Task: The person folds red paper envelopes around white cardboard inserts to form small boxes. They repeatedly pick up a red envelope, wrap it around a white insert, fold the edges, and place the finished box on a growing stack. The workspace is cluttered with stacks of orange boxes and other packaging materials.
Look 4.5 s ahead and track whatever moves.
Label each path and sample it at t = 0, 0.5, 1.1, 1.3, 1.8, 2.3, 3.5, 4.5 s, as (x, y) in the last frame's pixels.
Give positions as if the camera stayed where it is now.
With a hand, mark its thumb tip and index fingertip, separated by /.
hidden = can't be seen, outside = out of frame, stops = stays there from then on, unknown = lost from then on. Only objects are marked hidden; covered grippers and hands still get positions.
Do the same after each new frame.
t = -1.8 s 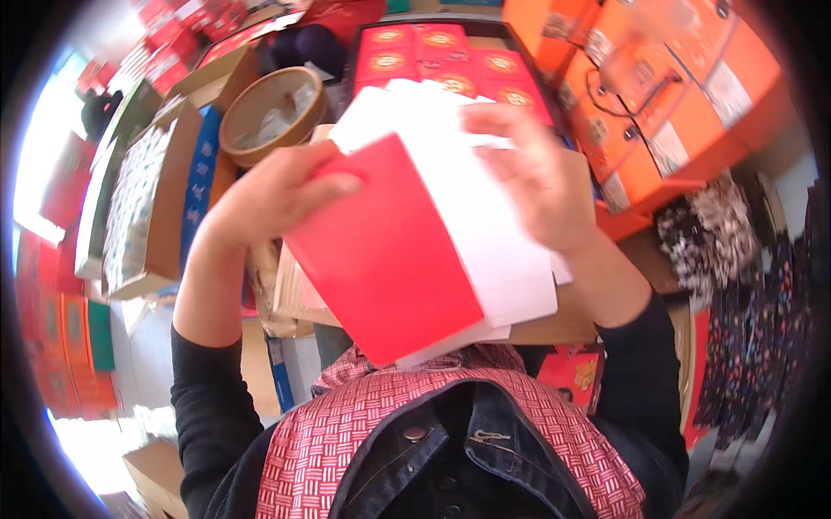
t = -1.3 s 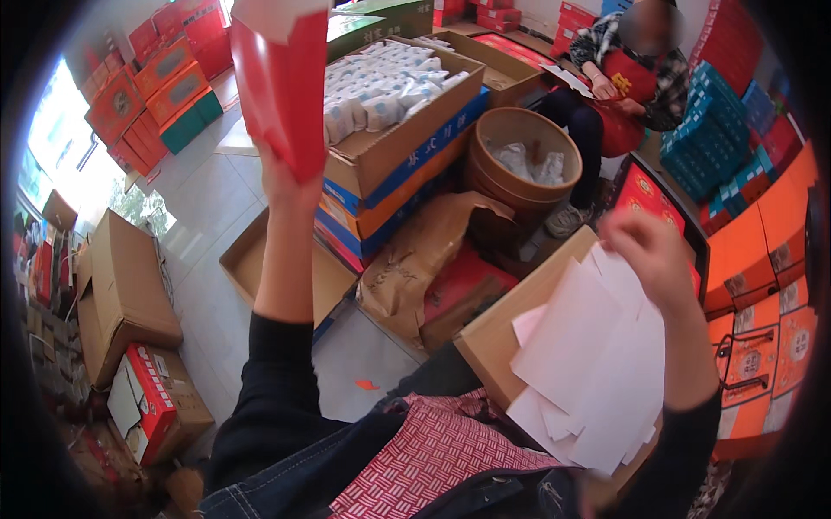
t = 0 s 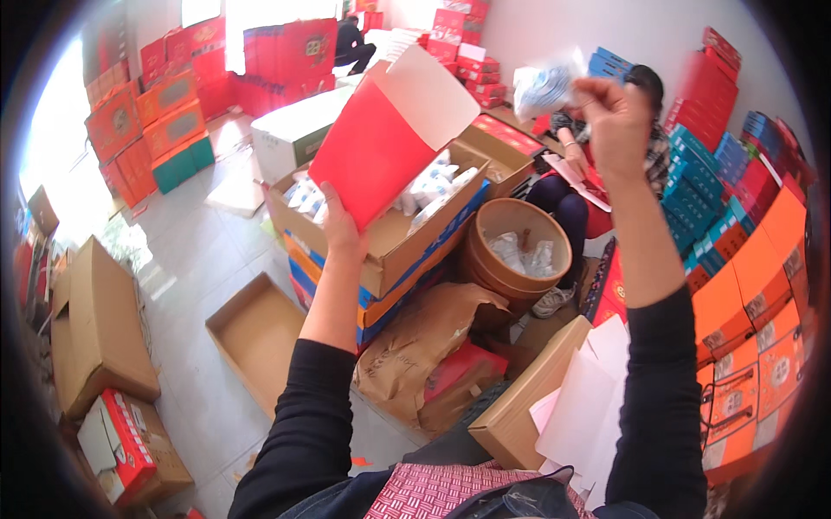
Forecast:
red paper box with white inside: (387, 140) (587, 253) (620, 469) (613, 467) (618, 454) (625, 449) (622, 456) (596, 459)
left hand: (322, 183)/(353, 175) (506, 273)/(537, 279) (624, 431)/(634, 394) (628, 422)/(632, 403) (625, 402)/(631, 405) (632, 409)/(637, 391) (626, 410)/(629, 408) (629, 387)/(623, 392)
right hand: (568, 92)/(563, 86) (720, 235)/(725, 205) (630, 477)/(662, 450) (649, 464)/(655, 440) (671, 431)/(664, 423) (650, 416)/(640, 402) (663, 433)/(651, 422) (631, 444)/(648, 429)

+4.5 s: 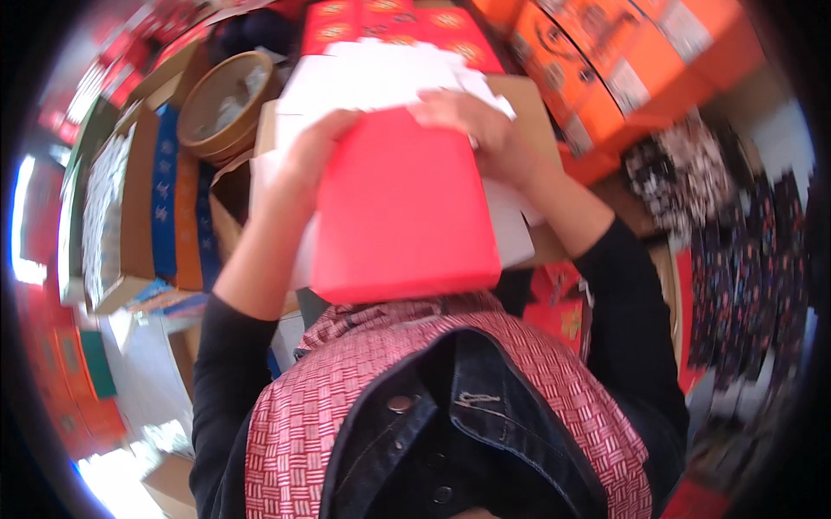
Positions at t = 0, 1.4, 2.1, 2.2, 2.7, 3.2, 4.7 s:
red paper box with white inside: hidden (369, 198) (388, 219) (418, 241) (426, 302) (432, 218) (390, 245)
left hand: (350, 107)/(359, 116) (243, 199)/(246, 185) (319, 221)/(298, 163) (338, 213)/(334, 186) (367, 297)/(378, 266) (364, 235)/(374, 229) (324, 252)/(303, 212)
right hand: (438, 152)/(422, 123) (447, 248)/(449, 218) (446, 267)/(449, 273) (462, 272)/(466, 277) (493, 269)/(493, 264) (431, 152)/(434, 135) (335, 192)/(338, 197)

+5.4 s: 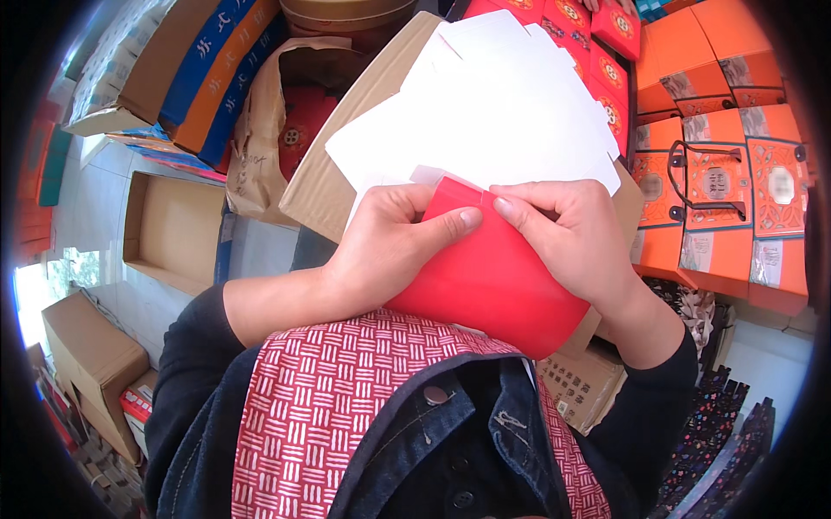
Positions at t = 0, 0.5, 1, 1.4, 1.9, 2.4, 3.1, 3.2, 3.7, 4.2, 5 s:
red paper box with white inside: (483, 272) (491, 201) (484, 211) (463, 215) (507, 227) (495, 225) (482, 221) (481, 222) (487, 226) (495, 229) (512, 190)
left hand: (474, 214)/(476, 219) (543, 103)/(534, 109) (506, 118)/(498, 119) (461, 126)/(462, 92) (516, 135)/(520, 123) (505, 130)/(511, 114) (484, 107)/(480, 105) (485, 105)/(481, 105) (499, 108)/(494, 108) (504, 105)/(492, 108) (509, 56)/(504, 62)
right hand: (507, 201)/(497, 196) (562, 126)/(547, 134) (546, 117)/(506, 136) (505, 135)/(478, 140) (592, 158)/(552, 147) (537, 139)/(511, 126) (527, 141)/(507, 117) (526, 144)/(506, 120) (529, 151)/(514, 116) (536, 165)/(522, 119) (577, 229)/(560, 150)

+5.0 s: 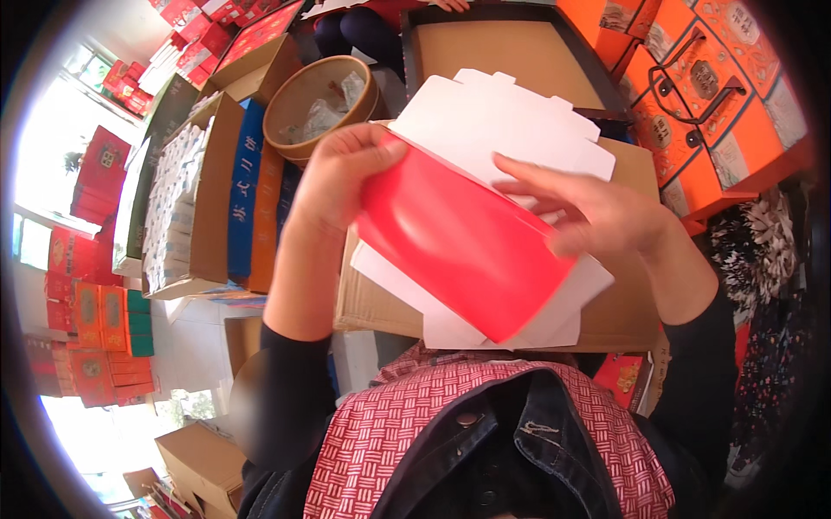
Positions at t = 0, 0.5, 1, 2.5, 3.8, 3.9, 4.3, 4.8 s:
red paper box with white inside: (461, 240) (462, 176) (443, 192) (439, 188) (495, 245) (499, 243) (504, 249) (520, 261)
left hand: (403, 142)/(406, 147) (534, 342)/(530, 315) (486, 247)/(484, 223) (496, 253)/(481, 216) (457, 210)/(412, 144) (458, 203)/(425, 143) (443, 175)/(463, 159) (464, 196)/(452, 162)
right hand: (530, 242)/(494, 180) (547, 240)/(534, 181) (516, 202)/(505, 175) (524, 228)/(518, 205) (539, 190)/(547, 145) (544, 176)/(539, 142) (564, 167)/(550, 151) (506, 165)/(504, 165)

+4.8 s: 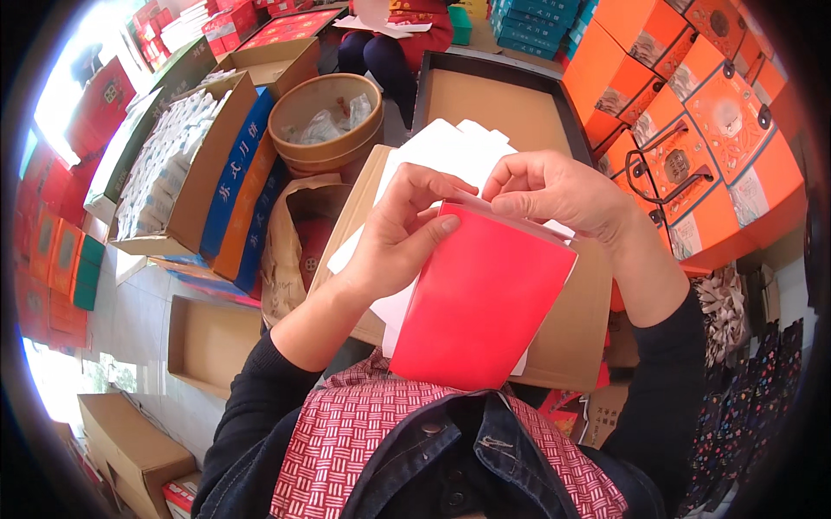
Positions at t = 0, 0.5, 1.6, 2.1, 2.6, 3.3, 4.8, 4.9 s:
red paper box with white inside: (480, 296) (478, 292) (458, 298) (437, 247) (453, 238) (459, 261) (462, 297) (478, 317)
left hand: (454, 221)/(452, 191) (450, 222)/(454, 177) (430, 214)/(435, 209) (397, 160)/(393, 160) (370, 262)/(351, 245) (155, 214)/(148, 213) (393, 274)/(397, 259) (416, 256)/(417, 236)
right hand: (494, 202)/(489, 204) (482, 209)/(460, 195) (530, 233)/(522, 214) (546, 216)/(527, 193) (516, 252)/(529, 211) (579, 244)/(588, 219) (537, 277)/(539, 267) (538, 266)/(548, 250)

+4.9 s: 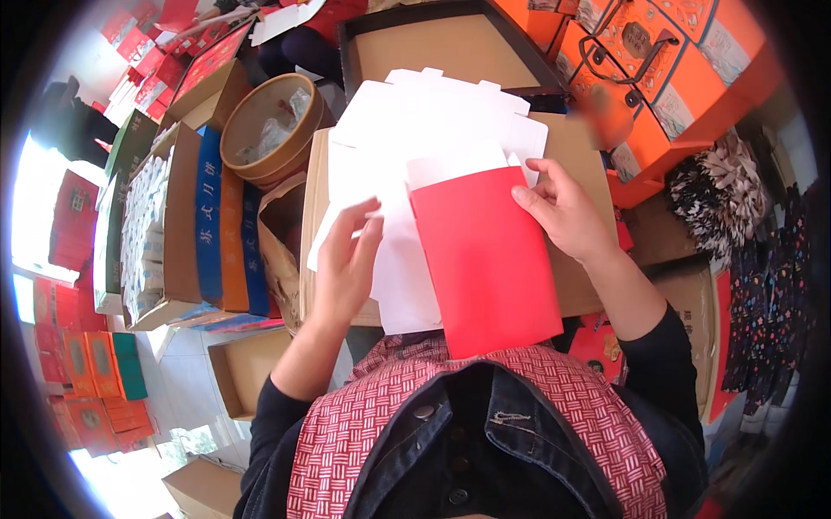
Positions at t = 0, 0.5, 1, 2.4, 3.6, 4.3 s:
red paper box with white inside: (483, 259) (469, 258) (484, 261) (484, 266) (463, 268) (670, 273)
left hand: (380, 225)/(379, 204) (395, 176)/(424, 180) (417, 205)/(389, 185) (419, 208)/(413, 199) (426, 193)/(430, 189) (425, 189)/(450, 192)
right hand: (515, 190)/(525, 169) (518, 173)/(496, 162) (497, 165)/(489, 165) (518, 182)/(502, 171) (524, 208)/(495, 183) (659, 300)/(668, 293)

